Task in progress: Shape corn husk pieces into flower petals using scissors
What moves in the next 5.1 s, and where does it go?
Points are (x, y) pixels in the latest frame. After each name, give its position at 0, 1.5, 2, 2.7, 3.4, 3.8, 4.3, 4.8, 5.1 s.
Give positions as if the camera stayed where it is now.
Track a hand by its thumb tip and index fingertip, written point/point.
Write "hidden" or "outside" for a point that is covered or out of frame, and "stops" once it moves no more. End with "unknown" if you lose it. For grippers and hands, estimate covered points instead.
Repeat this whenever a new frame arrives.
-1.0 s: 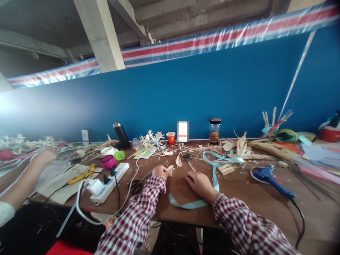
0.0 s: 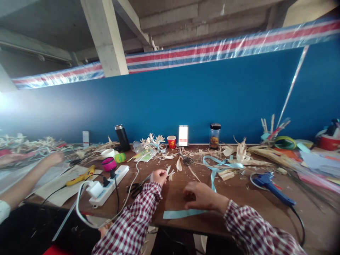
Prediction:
short corn husk piece: hidden hidden hidden (191, 145) (188, 158) (187, 160) hidden hidden hidden
left hand: (167, 173)/(168, 173) (202, 176)/(204, 177) (200, 176)/(204, 176) (200, 177)/(203, 175) (192, 166)/(192, 163) (192, 164)/(192, 167) (194, 164)/(191, 164) (195, 166)/(195, 166) (195, 167)/(195, 166)
right hand: (185, 204)/(184, 196) (196, 161)/(196, 163) (197, 163)/(196, 165) (195, 151)/(194, 152) (195, 168)/(193, 167) (195, 170)/(195, 168) (209, 154)/(206, 152) (226, 160)/(223, 164) (224, 151)/(221, 154)

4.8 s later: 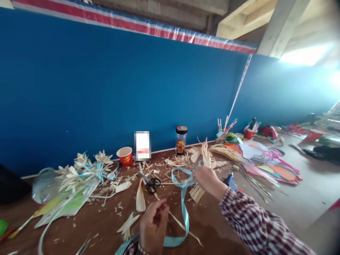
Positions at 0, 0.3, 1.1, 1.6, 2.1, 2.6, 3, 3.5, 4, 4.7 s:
long corn husk strip: hidden hidden (198, 192) (157, 199) (167, 213) (165, 219) (166, 221) (167, 219) (168, 220) (166, 225)
left hand: (167, 207)/(165, 201) (166, 208)/(165, 202) (165, 205)/(166, 201) (161, 201)/(161, 202) (163, 199)/(162, 201) (165, 203)/(164, 206) (166, 204)/(166, 209) (167, 205)/(166, 207) (165, 207)/(164, 212) (160, 201)/(159, 205)
right hand: (198, 175)/(196, 179) (196, 164)/(194, 169) (175, 170)/(175, 170) (164, 199)/(163, 197) (165, 200)/(166, 206) (162, 203)/(167, 207) (164, 202)/(167, 208) (167, 204)/(167, 208) (167, 205)/(169, 210) (218, 132)/(219, 136)

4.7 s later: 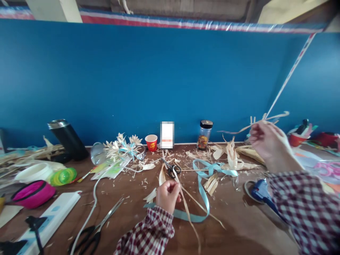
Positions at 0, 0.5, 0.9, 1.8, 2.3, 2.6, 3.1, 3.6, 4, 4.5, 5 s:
long corn husk strip: (185, 205) (184, 205) (185, 205) (184, 207) (184, 208) (184, 208) (184, 208) (187, 209) (212, 214) (207, 211) (197, 206)
thin corn husk sliver: (252, 125) (226, 141) hidden hidden hidden hidden hidden hidden hidden hidden hidden
left hand: (181, 183)/(180, 187) (184, 183)/(183, 187) (185, 183)/(183, 186) (181, 181)/(180, 185) (182, 182)/(180, 184) (182, 181)/(180, 185) (188, 186)/(190, 194) (193, 191)/(194, 195) (186, 183)/(185, 188) (183, 183)/(184, 183) (196, 188)/(194, 193)
right hand: (252, 124)/(252, 130) (221, 148)/(220, 146) (182, 179)/(183, 183) (207, 150)/(205, 141) (201, 150)/(201, 127) (202, 141)/(200, 144) (183, 176)/(178, 185) (189, 174)/(188, 183) (192, 170)/(191, 178) (193, 169)/(190, 175) (187, 175)/(183, 178)

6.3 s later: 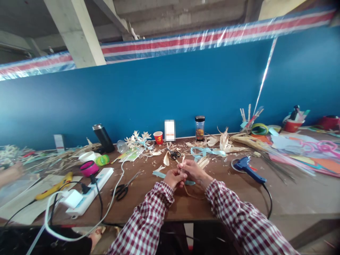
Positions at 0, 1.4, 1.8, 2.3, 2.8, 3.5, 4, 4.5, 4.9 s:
long corn husk strip: (185, 184) (184, 175) (182, 173) (184, 173) (186, 170) (182, 167) (180, 166) (182, 166) (182, 167)
left hand: (187, 173)/(182, 177) (186, 175)/(184, 179) (183, 170)/(186, 174) (186, 175)/(186, 178) (179, 167)/(180, 168) (178, 166)/(177, 169) (177, 164)/(177, 168) (182, 169)/(181, 172) (181, 170)/(179, 173)

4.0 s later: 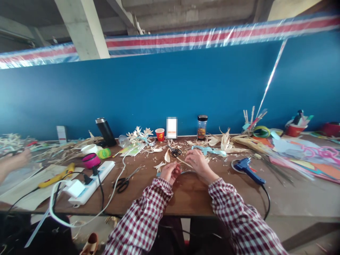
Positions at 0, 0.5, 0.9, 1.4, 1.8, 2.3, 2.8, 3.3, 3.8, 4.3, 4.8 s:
left hand: (178, 161)/(179, 165) (183, 166)/(182, 169) (183, 167)/(180, 170) (183, 166)/(182, 168) stops
right hand: (186, 160)/(185, 162) (187, 158)/(186, 162) (189, 164)/(190, 164) (185, 157)/(187, 161) (186, 158)/(187, 160) (182, 163)/(182, 167) (182, 163)/(182, 167) (181, 163)/(181, 167) (181, 163)/(181, 167) (183, 161)/(184, 165) (181, 163)/(181, 166)

